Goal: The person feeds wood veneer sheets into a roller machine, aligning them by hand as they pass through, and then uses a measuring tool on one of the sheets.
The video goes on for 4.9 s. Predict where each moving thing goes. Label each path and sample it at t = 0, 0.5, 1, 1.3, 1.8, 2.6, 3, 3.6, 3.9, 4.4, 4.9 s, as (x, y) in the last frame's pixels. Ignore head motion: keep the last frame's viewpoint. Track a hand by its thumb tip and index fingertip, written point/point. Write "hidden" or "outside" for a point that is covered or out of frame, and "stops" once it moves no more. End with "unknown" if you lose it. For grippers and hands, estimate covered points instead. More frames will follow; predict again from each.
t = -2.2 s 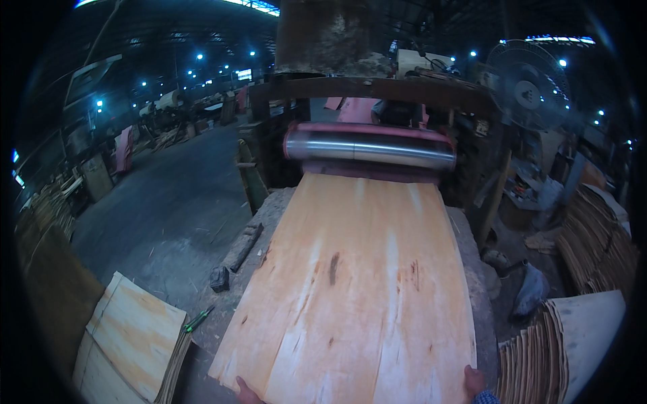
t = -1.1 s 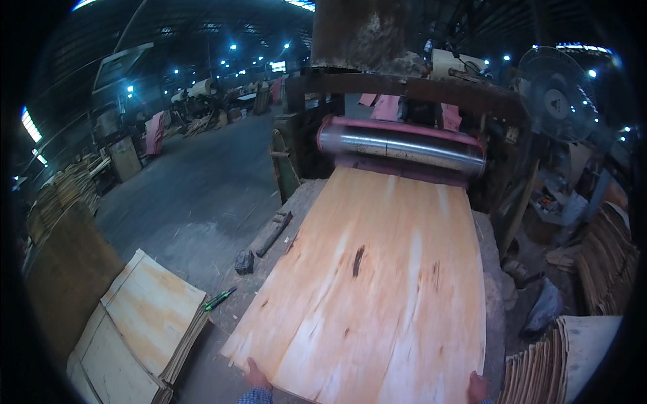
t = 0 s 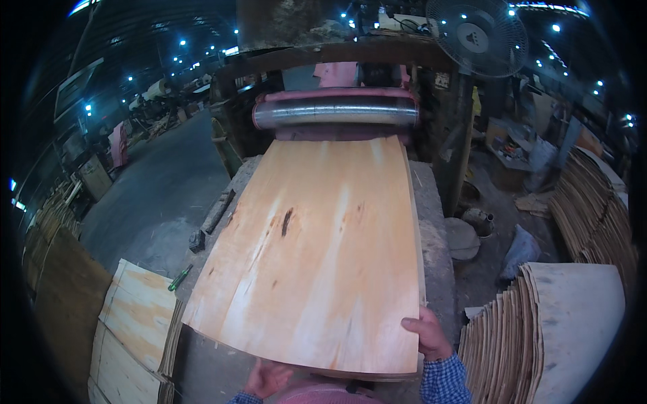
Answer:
orange-tinted wood veneer sheet: (319, 232) (312, 214) (289, 174) (305, 166) (320, 135) (320, 135) hidden hidden hidden hidden hidden
pale veneer sheet with dark slits: hidden hidden (315, 336) (315, 336) (325, 250) (317, 234) (312, 205) (326, 170) (325, 131) stops
pale knotted wood veneer sheet: hidden hidden hidden hidden hidden hidden (322, 360) (322, 360) (330, 258) (329, 237) (325, 236)
left hand: (258, 360)/(275, 360) (261, 343)/(271, 340) (283, 288)/(289, 289) (297, 248)/(303, 251) (285, 319)/(294, 321) (261, 344)/(271, 342) (267, 321)/(276, 319) (288, 249)/(293, 253) (286, 303)/(292, 304) (238, 331)/(251, 321) (257, 356)/(267, 353)
right hand: (405, 324)/(395, 309) (407, 339)/(402, 330) (409, 320)/(418, 310) (405, 360)/(422, 349) (424, 341)/(430, 337) (427, 330)/(421, 320) (432, 301)/(431, 293) (410, 356)/(423, 345) (424, 341)/(429, 335) (433, 322)/(424, 312) (439, 326)/(430, 313)

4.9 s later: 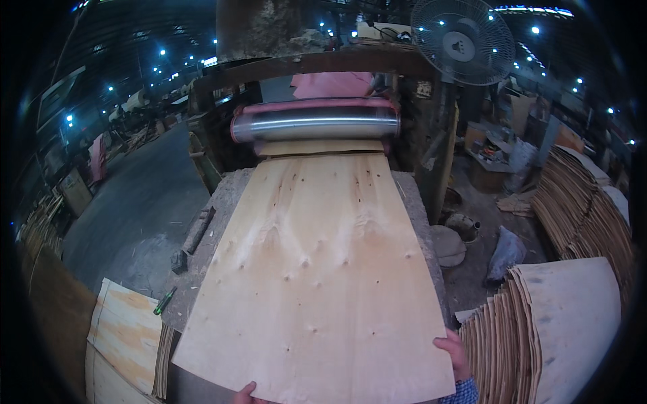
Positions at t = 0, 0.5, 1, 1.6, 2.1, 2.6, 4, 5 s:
pale knotted wood veneer sheet: (315, 263) (307, 215) (314, 183) (314, 183) (314, 183) hidden hidden hidden
veneer sheet with reddish streaks: hidden (312, 360) (312, 360) (314, 273) (313, 262) (311, 236) (327, 161) hidden
veneer sheet with reddish streak: hidden hidden hidden hidden hidden (316, 370) (333, 269) (304, 212)
left hand: (252, 380)/(262, 376) (261, 306)/(268, 306) (273, 276)/(277, 278) (254, 379)/(272, 381) (253, 375)/(262, 369) (257, 323)/(266, 321) (250, 372)/(266, 371) (271, 293)/(275, 293)
right hand: (435, 339)/(426, 327) (405, 345)/(411, 333) (408, 366)/(419, 353) (409, 330)/(401, 319) (424, 343)/(419, 330) (417, 329)/(423, 318) (417, 322)/(407, 316) (407, 362)/(414, 351)

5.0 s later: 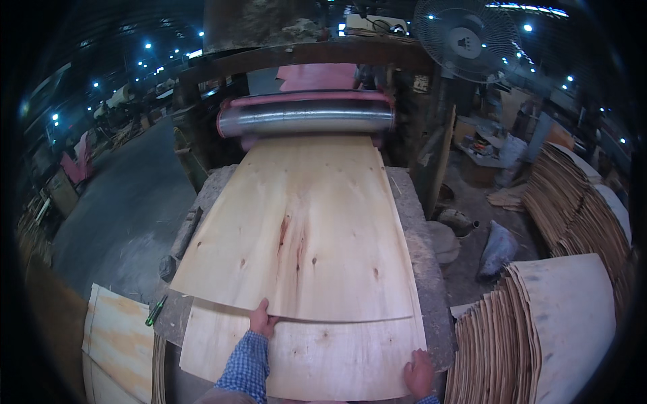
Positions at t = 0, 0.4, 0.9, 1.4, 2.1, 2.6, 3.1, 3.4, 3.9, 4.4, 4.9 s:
veneer sheet with reddish streak: (303, 222) (313, 186) (313, 186) (313, 186) hidden hidden hidden hidden hidden hidden hidden
pale knotted wood veneer sheet: (318, 359) (318, 359) (313, 276) (313, 272) (294, 225) (302, 180) (302, 180) (302, 180) hidden hidden hidden
pale knotted wood veneer sheet: hidden hidden hidden hidden (316, 359) (316, 359) (314, 278) (309, 282) (312, 265) (309, 214) (322, 188)
veneer sheet with dark knot holes: hidden hidden hidden hidden hidden hidden hidden hidden (326, 390) (326, 390) (314, 296)
left hand: (263, 300)/(267, 299) (271, 294)/(277, 296) (263, 394)/(273, 398) (268, 390)/(277, 392) (265, 311)/(271, 316) (277, 299)/(282, 301) (247, 390)/(264, 391) (242, 374)/(248, 363) (249, 362)/(254, 355) (256, 283)/(260, 283) (261, 345)/(268, 346)
right hand: (409, 364)/(415, 352) (419, 359)/(426, 349) (417, 331)/(413, 316) (418, 345)/(419, 324) (411, 348)/(420, 332) (425, 362)/(433, 352) (422, 330)/(409, 320) (427, 342)/(418, 330) (426, 316)/(425, 303) (404, 370)/(414, 356) (421, 353)/(424, 344)

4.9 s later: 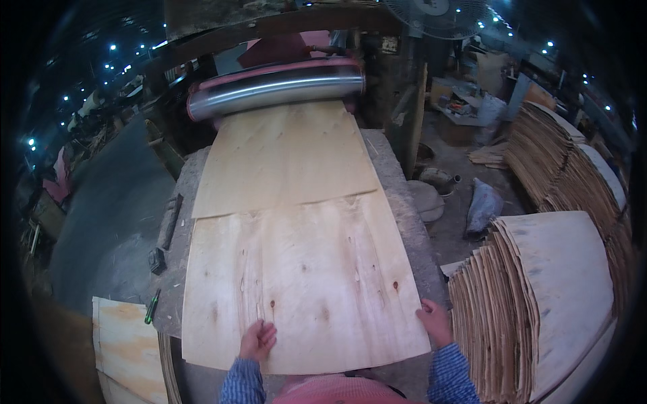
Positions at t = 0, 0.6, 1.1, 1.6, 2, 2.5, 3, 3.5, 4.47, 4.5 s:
veneer sheet with dark knot holes: (301, 263) (294, 259) (296, 234) (287, 185) (282, 159) (282, 159) (282, 159) hidden hidden hidden
pale knotted wood veneer sheet: hidden hidden (326, 368) (326, 368) (326, 368) (294, 256) (295, 249) (285, 216) (286, 150) (286, 150)
whitish veneer sheet with bark scars: hidden hidden hidden hidden hidden hidden hidden (316, 354) (295, 260) (293, 259)
left hand: (258, 322)/(266, 322) (233, 351)/(241, 340) (243, 348)/(250, 340) (240, 275)/(246, 275) (251, 269)/(257, 271) (256, 370)/(275, 372) (247, 366)/(254, 357) (240, 321)/(246, 315) (262, 347)/(271, 348) (262, 353)/(272, 355)
right hand: (416, 314)/(419, 305) (422, 299)/(411, 290) (422, 280)/(416, 268) (402, 326)/(407, 313) (413, 324)/(418, 317) (399, 290)/(387, 279) (421, 302)/(412, 293) (420, 291)/(415, 285) (415, 305)/(413, 299) (410, 304)/(407, 298)

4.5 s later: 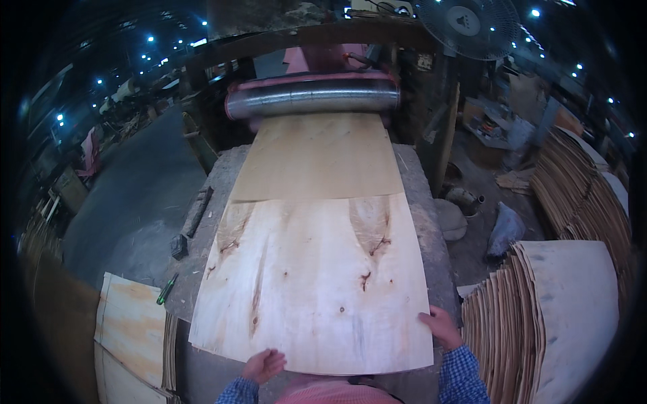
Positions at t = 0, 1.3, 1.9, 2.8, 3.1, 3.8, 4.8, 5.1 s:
whitish veneer sheet with bark scars: (313, 261) (309, 237) (311, 237) (319, 243) stops
left hand: (269, 349)/(278, 352) (240, 349)/(256, 347) (240, 349)/(255, 351) (257, 366)/(272, 372) (219, 366)/(230, 368) (207, 327)/(213, 327) (201, 229)/(194, 225) (203, 234)/(198, 230)
right hand: (421, 315)/(418, 309) (403, 322)/(419, 307) (403, 323)/(419, 308) (405, 316)/(420, 301) (345, 278)/(361, 262) (320, 260)/(336, 247) (333, 310)/(346, 297) (330, 312)/(341, 297)

